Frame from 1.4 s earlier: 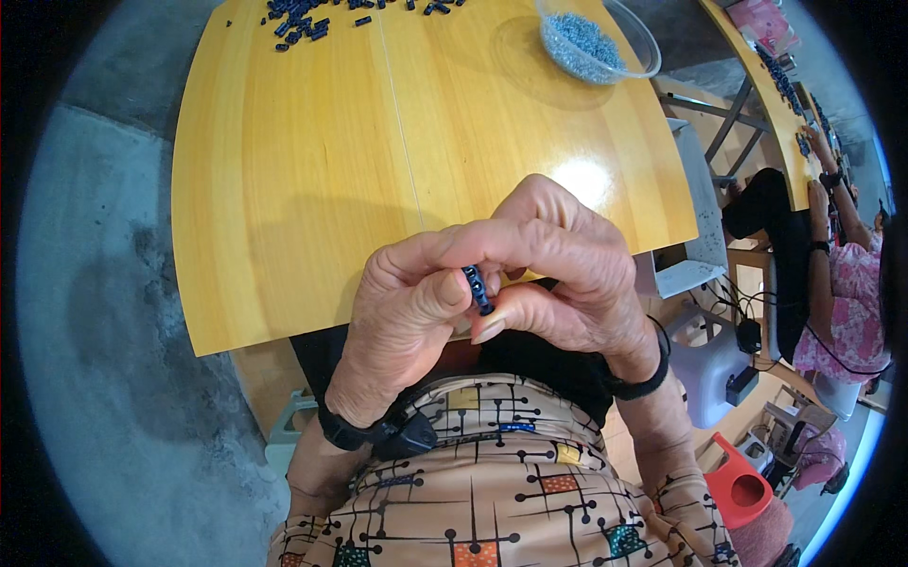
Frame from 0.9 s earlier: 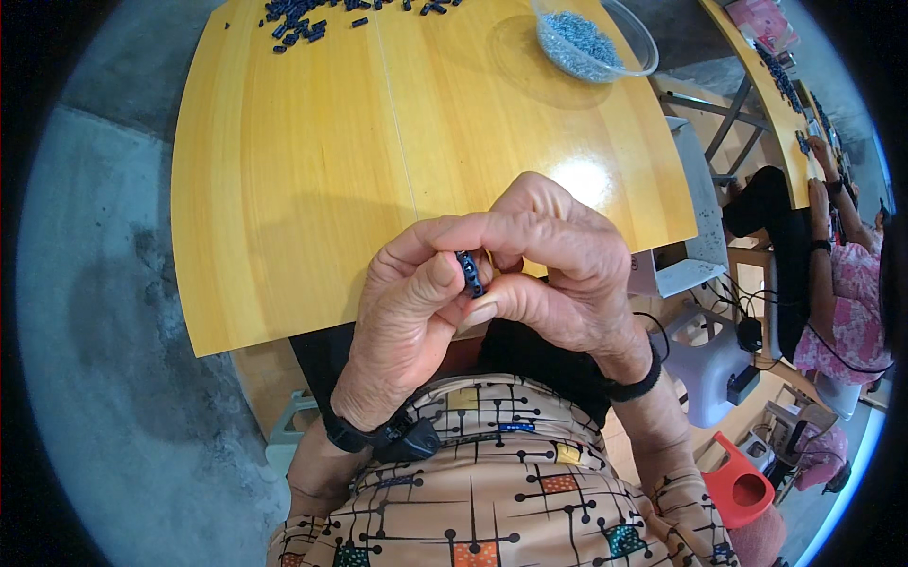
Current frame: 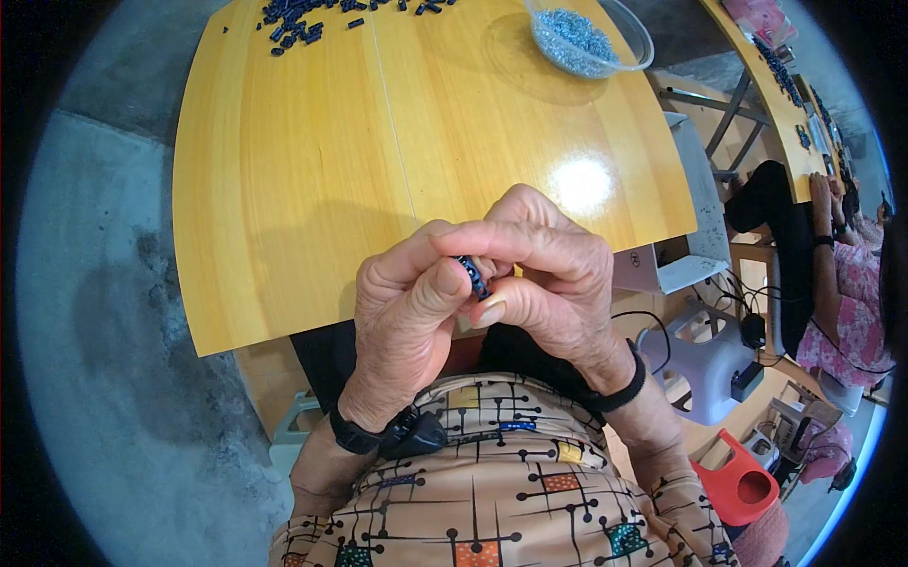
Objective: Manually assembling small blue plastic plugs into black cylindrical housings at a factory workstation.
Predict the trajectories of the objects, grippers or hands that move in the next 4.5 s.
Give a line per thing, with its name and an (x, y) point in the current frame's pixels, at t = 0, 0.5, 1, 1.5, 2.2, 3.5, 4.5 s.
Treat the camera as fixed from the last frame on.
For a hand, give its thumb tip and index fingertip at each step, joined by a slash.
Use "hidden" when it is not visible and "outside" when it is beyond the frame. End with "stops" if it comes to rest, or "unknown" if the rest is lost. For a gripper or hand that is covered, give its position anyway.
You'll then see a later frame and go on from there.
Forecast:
left hand: (450, 277)/(484, 266) (456, 294)/(485, 270) (465, 272)/(484, 253) (457, 244)/(461, 230) (447, 231)/(447, 224) (455, 246)/(444, 249) (451, 238)/(447, 235)
right hand: (471, 343)/(448, 238) (464, 351)/(451, 259) (460, 311)/(451, 241) (469, 249)/(443, 212) (463, 228)/(461, 217) (434, 180)/(415, 134) (429, 189)/(408, 156)

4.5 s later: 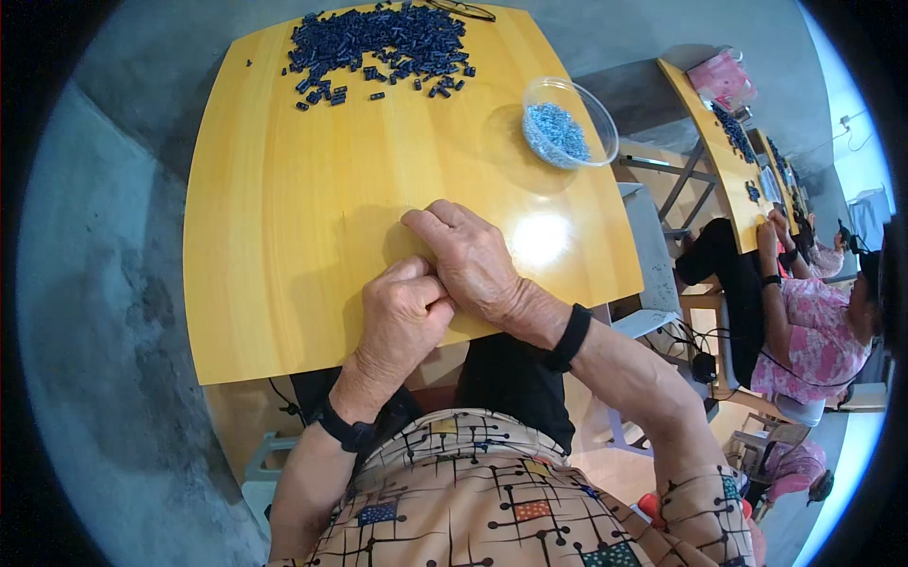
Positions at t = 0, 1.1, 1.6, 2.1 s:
small dark plastic housing: hidden (475, 297) (500, 300) (679, 258)
left hand: (446, 294)/(444, 292) (464, 289)/(474, 293) (490, 293)/(498, 291) (387, 194)/(386, 183)
right hand: (431, 253)/(416, 223) (463, 325)/(459, 278) (495, 323)/(493, 287) (669, 267)/(674, 245)

